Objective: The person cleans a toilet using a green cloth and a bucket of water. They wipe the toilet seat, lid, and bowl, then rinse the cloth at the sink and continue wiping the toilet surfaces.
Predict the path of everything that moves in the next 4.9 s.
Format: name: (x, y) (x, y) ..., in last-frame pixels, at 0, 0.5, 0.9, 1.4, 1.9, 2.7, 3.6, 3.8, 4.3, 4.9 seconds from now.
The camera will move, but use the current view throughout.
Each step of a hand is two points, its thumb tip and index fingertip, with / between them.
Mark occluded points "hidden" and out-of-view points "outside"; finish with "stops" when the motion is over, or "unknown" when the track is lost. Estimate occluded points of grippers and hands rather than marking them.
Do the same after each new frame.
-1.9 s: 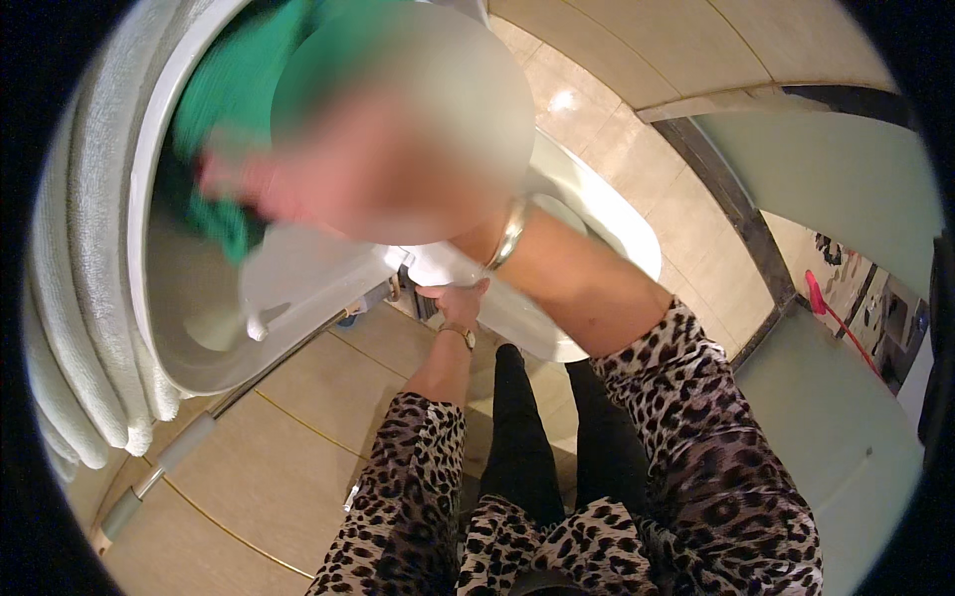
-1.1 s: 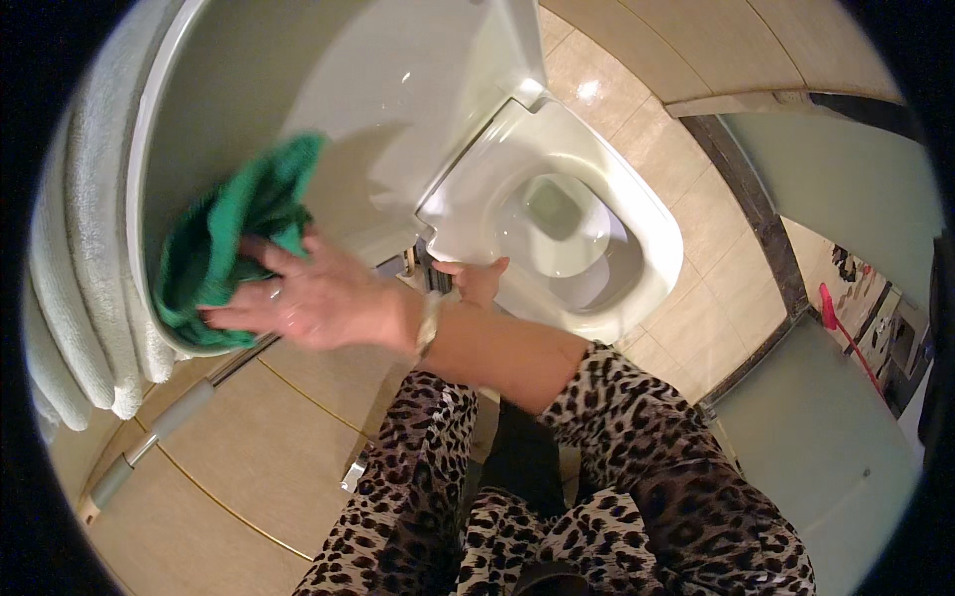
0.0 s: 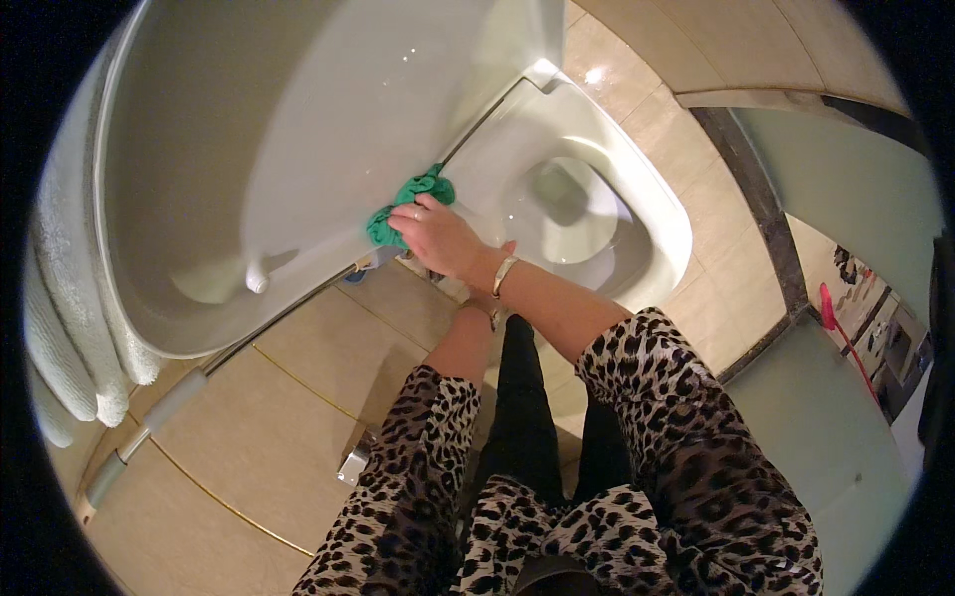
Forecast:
green cleaning cloth: (407, 206) (543, 100) (447, 209) (576, 93) (524, 251) (673, 235) (633, 147) (576, 100) (481, 144) (596, 73)
white toilet lid: (306, 142) (306, 142) (306, 142) (306, 142) (306, 142) (306, 142) (306, 142) (452, 97) (486, 86) (513, 82)
left hand: (517, 250)/(459, 244) (483, 256)/(455, 249) (464, 273)/(449, 267) (480, 261)/(471, 255) (476, 254)/(480, 253) (479, 251)/(481, 252) (404, 222)/(393, 217) (397, 209)/(397, 203) (395, 216)/(407, 209) (418, 213)/(422, 226)
right hand: (415, 236)/(397, 223) (494, 152)/(501, 131) (468, 248)/(459, 237) (559, 122)/(574, 85) (528, 267)/(527, 250) (675, 249)/(655, 227) (630, 137)/(653, 121) (554, 83)/(585, 75) (487, 133)/(496, 109) (610, 62)/(591, 59)

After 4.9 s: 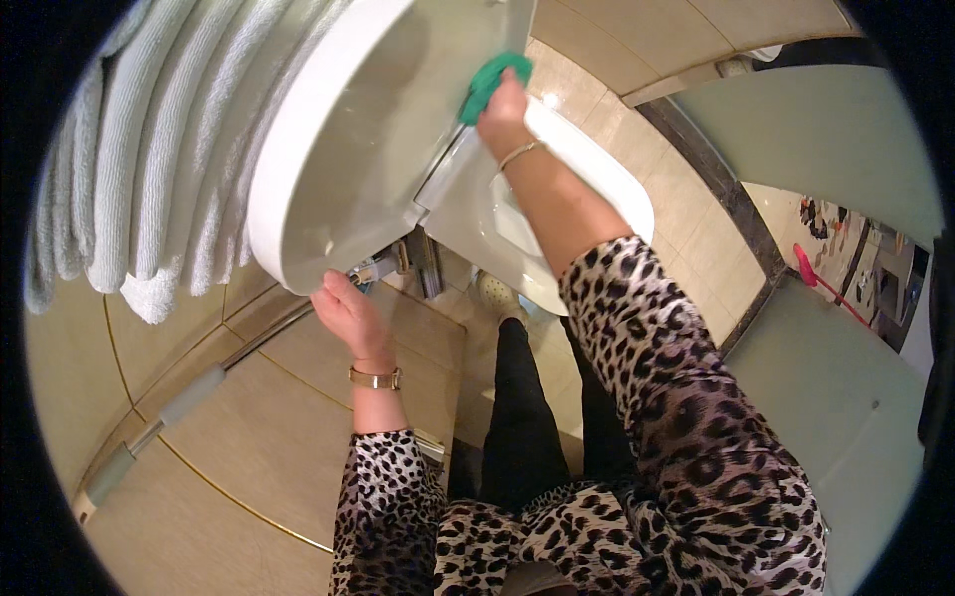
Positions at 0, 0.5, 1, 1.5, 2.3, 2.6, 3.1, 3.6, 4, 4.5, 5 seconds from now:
green cleaning cloth: (492, 83) (335, 158) (484, 105) (472, 294) (609, 281) (657, 277) (556, 224) (576, 185) (488, 116) (515, 135) (432, 103)
white toilet lid: (380, 127) (387, 97) (387, 159) (393, 189) (498, 242) (488, 231) (456, 197) stops
left hand: (326, 273)/(339, 281) (336, 265)/(335, 257) (330, 297)/(348, 318) (346, 329)/(328, 320) (423, 342)/(386, 319) (454, 356)/(435, 320) (457, 265)/(400, 208) (462, 270)/(406, 202) (463, 274)/(407, 203) (469, 277)/(413, 207) (470, 269)/(420, 200)
right hand: (504, 68)/(486, 69) (310, 241)/(304, 193) (477, 108)/(486, 95) (490, 319)/(474, 311) (577, 220)/(570, 202) (660, 278)/(663, 265) (547, 254)/(557, 228) (568, 207)/(590, 188) (468, 144)/(492, 113) (504, 127)/(516, 105) (437, 92)/(441, 91)

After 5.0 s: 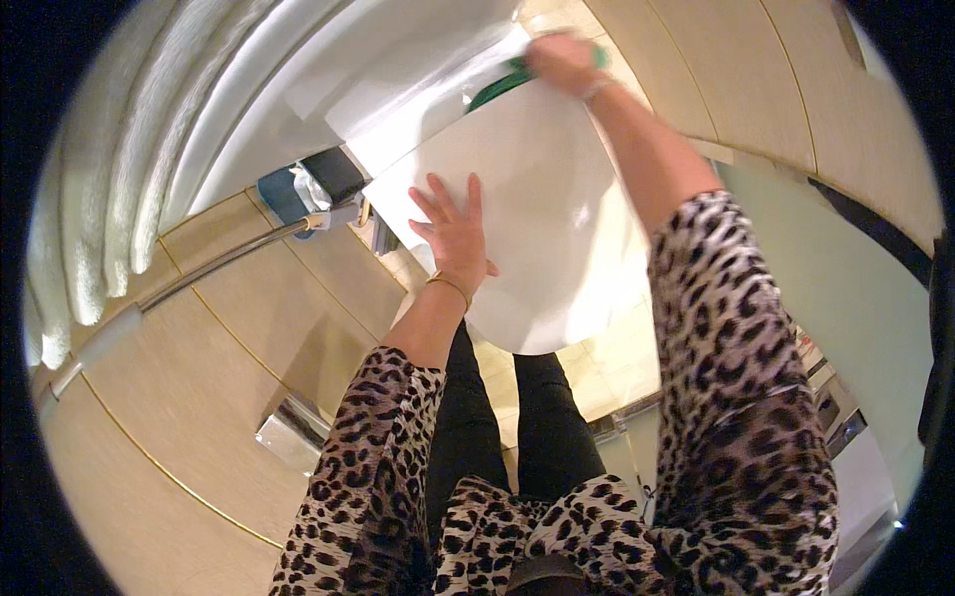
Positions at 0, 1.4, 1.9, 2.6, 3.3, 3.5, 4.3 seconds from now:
green cleaning cloth: (515, 74) (434, 99) (404, 122) (412, 132) (496, 116) (444, 182) (442, 211)
left hand: (487, 273)/(463, 180) (486, 279)/(459, 184) (470, 268)/(452, 190) (507, 241)/(493, 195) (443, 253)/(411, 230) (440, 225)/(410, 200) (424, 219)/(427, 211)
right hand: (528, 67)/(531, 67) (457, 92)/(437, 88) (388, 154)/(368, 152) (402, 162)/(379, 151) (479, 144)/(484, 110) (440, 225)/(429, 189) (536, 162)/(555, 126)

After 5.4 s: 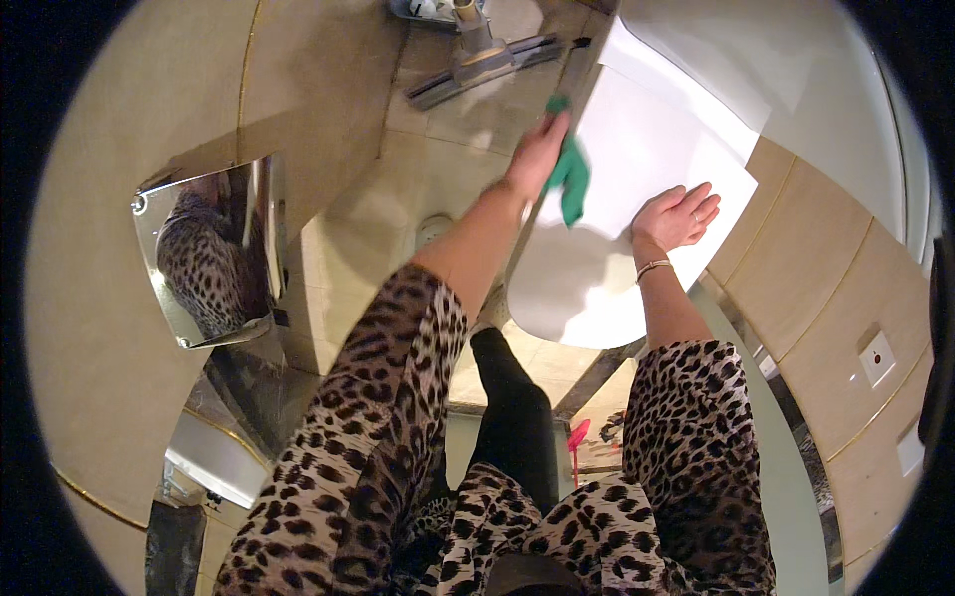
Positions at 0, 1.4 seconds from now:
green cleaning cloth: (567, 167) (603, 202)
left hand: (561, 116)/(570, 132) (584, 231)/(622, 202)

